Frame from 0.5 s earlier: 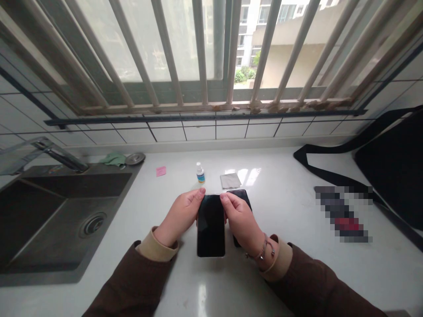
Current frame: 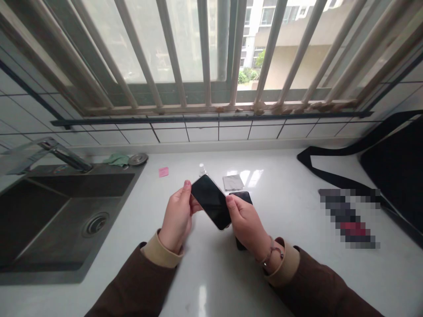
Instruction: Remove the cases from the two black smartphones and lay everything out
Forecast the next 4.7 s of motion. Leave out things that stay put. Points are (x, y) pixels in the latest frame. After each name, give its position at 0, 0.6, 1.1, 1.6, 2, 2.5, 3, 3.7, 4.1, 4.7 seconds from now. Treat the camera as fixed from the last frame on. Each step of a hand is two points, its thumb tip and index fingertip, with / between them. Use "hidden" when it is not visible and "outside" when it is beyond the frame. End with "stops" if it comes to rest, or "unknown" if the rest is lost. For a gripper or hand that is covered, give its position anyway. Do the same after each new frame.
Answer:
black smartphone with pink back: (211, 202) (208, 205) (210, 205) (210, 209) (208, 208) (206, 213) (213, 207) (219, 208) (224, 210) (236, 208)
clear phone case: (211, 203) (210, 201) (210, 205) (211, 205) (208, 204) (207, 209) (202, 201) (212, 206) (205, 202) (189, 214)
left hand: (192, 180)/(201, 188) (190, 178)/(198, 192) (186, 179)/(199, 186) (197, 183)/(198, 198) (196, 181)/(195, 193) (193, 180)/(196, 193) (206, 207)/(213, 188) (221, 223)/(219, 194) (212, 206)/(211, 187) (188, 203)/(188, 201)
right hand: (227, 198)/(226, 214) (223, 222)/(217, 221) (229, 202)/(225, 214) (222, 205)/(225, 216) (220, 210)/(222, 216) (221, 210)/(220, 218) (221, 201)/(211, 211) (221, 217)/(221, 190) (231, 207)/(234, 187) (244, 191)/(245, 180)

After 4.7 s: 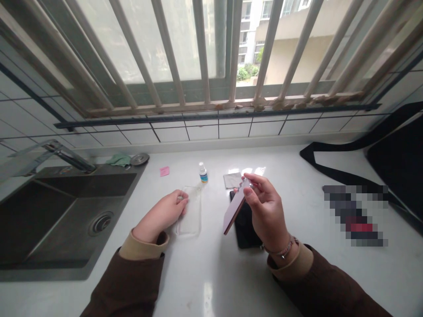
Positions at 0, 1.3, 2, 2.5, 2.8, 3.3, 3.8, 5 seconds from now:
black smartphone with pink back: (235, 206) (231, 214) (230, 225) (223, 224) (215, 222) (215, 221) (215, 221) (217, 229)
black smartphone with curved screen: (246, 223) (246, 223) (246, 223) (246, 223) (246, 223) (246, 223) (246, 221) (240, 208)
black phone case: hidden hidden hidden hidden hidden hidden (243, 220) (233, 211)
left hand: (188, 201)/(188, 200) (209, 211)/(194, 191) (230, 259)/(228, 217) (220, 253)/(214, 213) (217, 247)/(216, 213) (219, 246)/(215, 216) (208, 231)/(200, 213) (226, 202)/(230, 193)
right hand: (244, 189)/(245, 177) (234, 191)/(236, 182) (223, 198)/(226, 195) (222, 200)/(222, 193) (217, 199)/(217, 198) (216, 201)/(217, 206) (220, 202)/(222, 204) (226, 207)/(234, 186)

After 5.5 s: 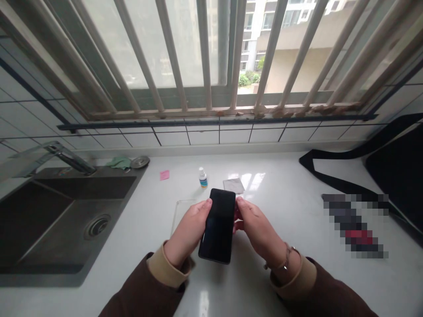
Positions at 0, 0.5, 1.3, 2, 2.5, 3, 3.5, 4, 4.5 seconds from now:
black smartphone with curved screen: (217, 225) (219, 229) (216, 235) (198, 205) (226, 204) (232, 211) (228, 199) (231, 206) (231, 218)
black phone case: (217, 226) (223, 228) (229, 237) (210, 206) (224, 205) (227, 212) (218, 199) (223, 206) (220, 219)
left hand: (216, 198)/(224, 207) (221, 210)/(220, 223) (228, 221)/(222, 235) (196, 196)/(201, 207) (222, 215)/(217, 209) (222, 222)/(218, 221) (216, 205)/(214, 198) (216, 216)/(214, 214) (231, 246)/(215, 190)
right hand: (236, 197)/(224, 205) (240, 195)/(226, 206) (242, 199)/(228, 209) (246, 194)/(223, 209) (251, 189)/(235, 191) (249, 192)/(247, 203) (252, 189)/(233, 188) (250, 191)/(237, 194) (243, 196)/(225, 199)

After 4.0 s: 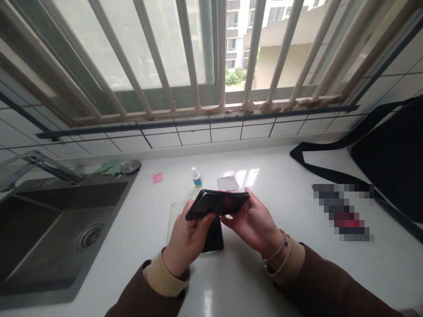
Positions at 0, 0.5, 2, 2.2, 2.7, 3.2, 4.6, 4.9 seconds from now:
black smartphone with curved screen: (218, 203) (217, 215) (218, 217) (223, 214) (230, 208) (243, 194) (265, 217) (265, 215)
black phone case: (217, 204) (215, 217) (214, 222) (209, 221) (219, 241) (237, 221) stops
left hand: (210, 215)/(208, 213) (226, 244)/(208, 189) (207, 202)/(215, 201) (204, 196)/(220, 198) (221, 210)/(220, 195) (238, 248)/(236, 231) (242, 253)/(245, 249) (245, 250)/(245, 250)
right hand: (243, 187)/(231, 192) (237, 193)/(219, 197) (222, 204)/(210, 213) (227, 197)/(214, 206) (229, 193)/(221, 205) (241, 183)/(238, 193) (264, 205)/(269, 219) (267, 204)/(271, 209)

